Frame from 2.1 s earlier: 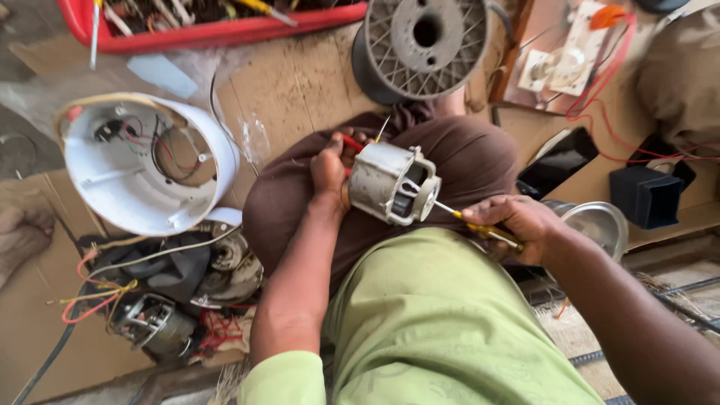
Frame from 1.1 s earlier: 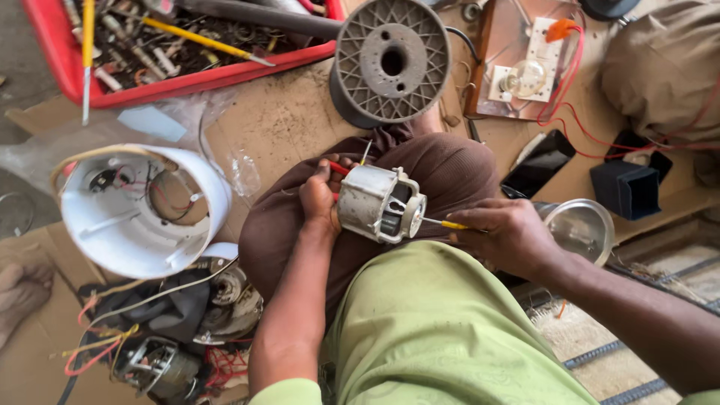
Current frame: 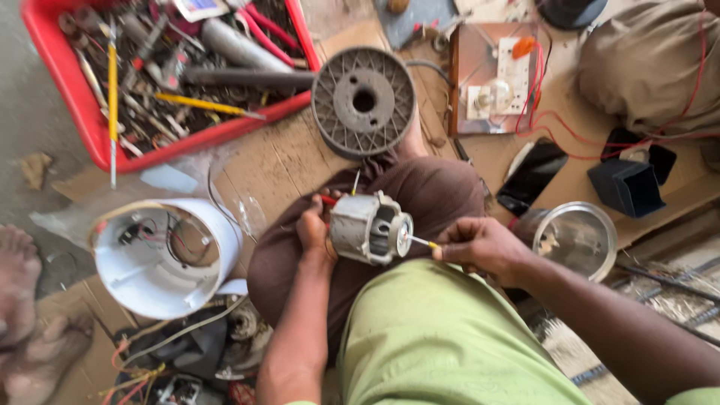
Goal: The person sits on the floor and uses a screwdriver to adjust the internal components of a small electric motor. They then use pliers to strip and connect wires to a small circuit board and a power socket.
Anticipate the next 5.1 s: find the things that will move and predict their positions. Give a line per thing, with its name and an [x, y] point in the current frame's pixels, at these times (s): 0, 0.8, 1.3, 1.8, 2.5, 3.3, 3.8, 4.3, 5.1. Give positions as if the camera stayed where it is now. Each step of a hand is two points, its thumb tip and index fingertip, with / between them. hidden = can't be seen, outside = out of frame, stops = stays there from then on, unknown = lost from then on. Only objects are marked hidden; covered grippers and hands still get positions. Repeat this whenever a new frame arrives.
small grey electric motor: [369, 228] [369, 229] [366, 231] [365, 234] [362, 235] [360, 234] [365, 235] [365, 231] [358, 241]
yellow-handled screwdriver: [441, 249] [441, 253] [462, 243] [459, 238] [460, 236] [456, 244] [579, 172] [464, 231] [657, 103]
right hand: [437, 252]/[440, 246] [438, 252]/[442, 262] [441, 233]/[442, 246] [437, 226]/[435, 246] [442, 234]/[427, 244] [429, 249]/[428, 259] [589, 145]/[583, 135] [444, 229]/[440, 238] [655, 60]/[651, 59]

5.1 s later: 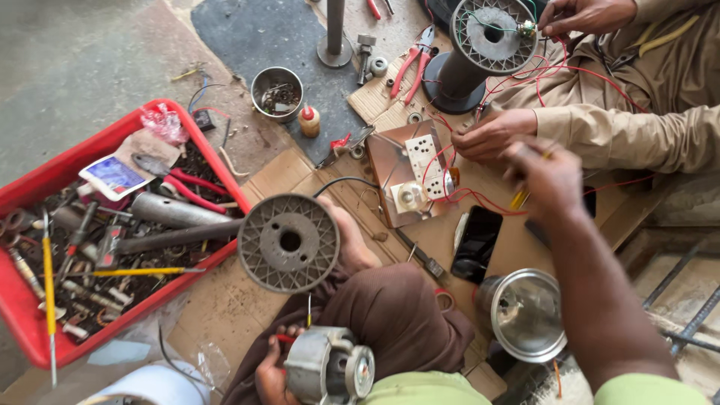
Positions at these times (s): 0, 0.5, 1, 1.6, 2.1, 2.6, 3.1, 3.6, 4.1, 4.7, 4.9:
small grey electric motor: [327, 366] [324, 359] [325, 366] [334, 352] stops
yellow-handled screwdriver: [526, 186] [525, 65] [439, 146] [342, 257] [344, 263] [343, 267] [342, 271] stops
small green circuit board with green wires: [526, 29] [501, 41] [416, 102] [302, 243] [303, 249] [300, 251] [299, 252] [300, 254] stops
right hand: [509, 154]/[507, 153] [507, 59]/[518, 29] [424, 118]/[424, 107] [322, 247]/[317, 236] [323, 252]/[319, 242] [320, 261]/[316, 242] [320, 259]/[312, 246] stops

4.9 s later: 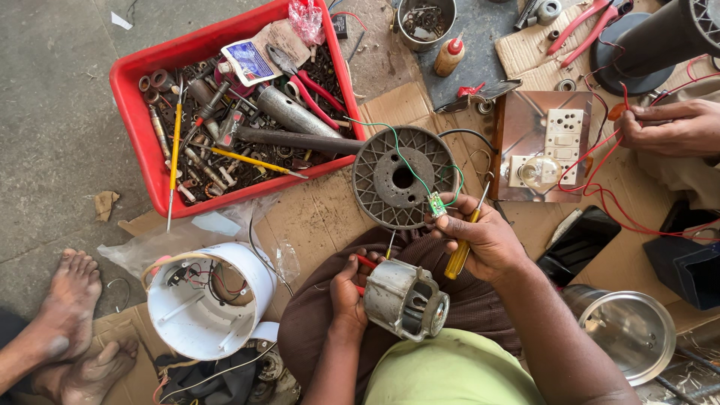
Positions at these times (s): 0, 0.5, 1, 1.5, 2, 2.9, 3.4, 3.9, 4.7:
yellow-handled screwdriver: [466, 237] [466, 237] [464, 237] [463, 238] [457, 244] [418, 266] [414, 265] stops
small red-handled pliers: [364, 270] [364, 271] [365, 271] [366, 271] [370, 264] [343, 210] stops
small green circuit board with green wires: [436, 205] [438, 202] [436, 205] [433, 206] [427, 210] [374, 268] [369, 263] [369, 263] [368, 269]
left hand: [352, 254]/[364, 252] [352, 255]/[364, 253] [354, 255]/[365, 253] [357, 256]/[367, 253] [366, 247]/[370, 244] [355, 278]/[360, 266] [352, 273]/[357, 262] [350, 270]/[355, 263] [348, 276]/[355, 267]
right hand: [446, 217]/[439, 198] [448, 216]/[436, 202] [444, 219]/[438, 200] [442, 220]/[437, 202] [445, 221]/[433, 215] [390, 264]/[376, 257] [384, 259]/[374, 258] [384, 257]/[372, 257] [382, 271]/[373, 263]

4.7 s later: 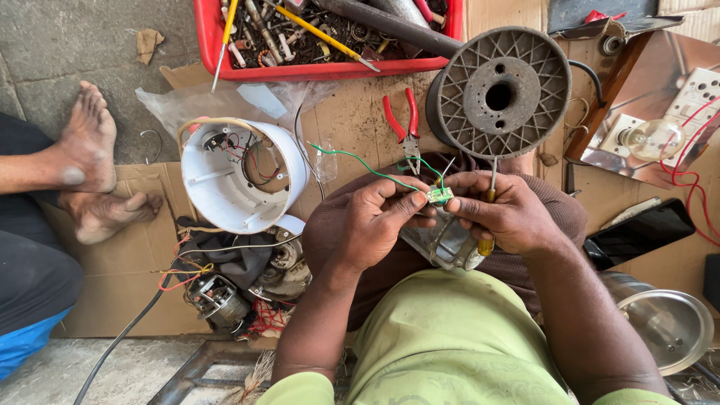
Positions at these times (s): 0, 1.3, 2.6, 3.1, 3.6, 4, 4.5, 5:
yellow-handled screwdriver: [488, 216] [490, 228] [667, 257] [666, 247] [646, 242] [626, 230] [585, 250] [604, 251]
small green circuit board with green wires: [439, 196] [437, 214] [566, 254] [550, 255] [562, 241] [555, 219] [552, 227] [544, 205]
brown socket test board with bulb: [655, 110] [655, 110] [655, 110] [696, 151] [704, 140] [682, 130] [693, 133] [693, 133]
left hand: [418, 195]/[427, 188] [389, 135]/[397, 131] [537, 183]/[554, 179] [526, 179]/[539, 174] [524, 154]/[537, 151] [500, 124]/[509, 125] [504, 129]/[518, 128] [535, 210]/[524, 184]
right hand: [453, 205]/[443, 191] [452, 225]/[443, 209] [666, 232]/[696, 232] [717, 210]/[711, 215] [710, 209]/[693, 214] [659, 194]/[644, 202] [561, 243]/[560, 206] [567, 230]/[561, 208]

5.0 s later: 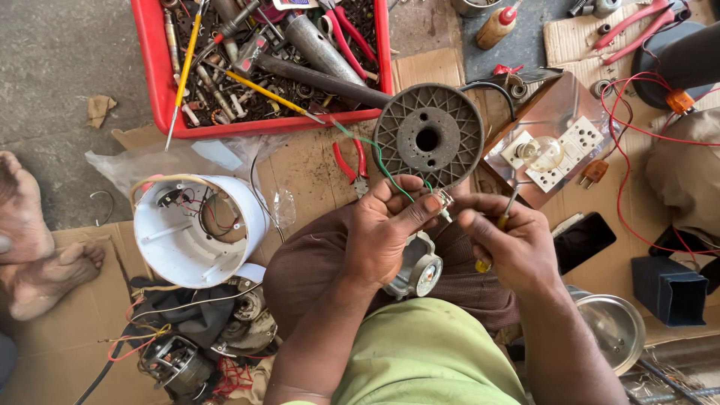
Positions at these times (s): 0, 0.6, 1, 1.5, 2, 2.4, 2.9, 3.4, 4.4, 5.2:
yellow-handled screwdriver: [495, 233] [483, 235] [478, 231] [481, 238] [490, 223] [482, 224] [484, 240] [526, 287] [583, 292] [637, 241]
small green circuit board with green wires: [442, 201] [443, 202] [437, 197] [440, 202] [441, 199] [438, 193] [437, 219] [500, 255] [603, 248] [588, 206]
left hand: [432, 203]/[422, 185] [432, 207]/[422, 185] [433, 199]/[418, 186] [428, 208]/[419, 187] [430, 203]/[421, 187] [427, 199]/[417, 184] [415, 194]/[417, 174] [492, 167]/[498, 145] [637, 176]/[651, 177] [608, 188]/[598, 183]
right hand: [465, 220]/[459, 205] [462, 218]/[457, 219] [445, 219]/[451, 213] [460, 216]/[451, 216] [454, 217]/[451, 216] [449, 214]/[450, 209] [455, 233]/[450, 227] [505, 276]/[498, 272] [579, 271]/[571, 265] [626, 212]/[621, 208]

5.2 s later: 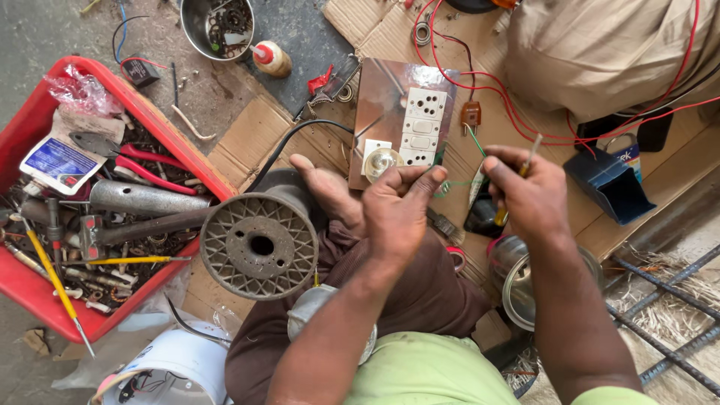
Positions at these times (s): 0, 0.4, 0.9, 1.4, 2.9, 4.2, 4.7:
yellow-handled screwdriver: [515, 186] [503, 130] [489, 120] [480, 114] [451, 83] hidden hidden
small green circuit board with green wires: [442, 188] [442, 150] [426, 147] [428, 150] [446, 138] [446, 103] [432, 101]
left hand: [438, 172]/[433, 164] [421, 148]/[426, 135] [417, 103]/[417, 105] [414, 108]/[412, 108] [419, 108]/[419, 93] [418, 106]/[419, 99] [420, 107]/[420, 99]
right hand: [487, 163]/[485, 154] [475, 119]/[473, 116] [460, 109]/[460, 109] [450, 108]/[449, 106] [432, 98]/[440, 96] [458, 135]/[466, 108] [440, 109]/[436, 90]

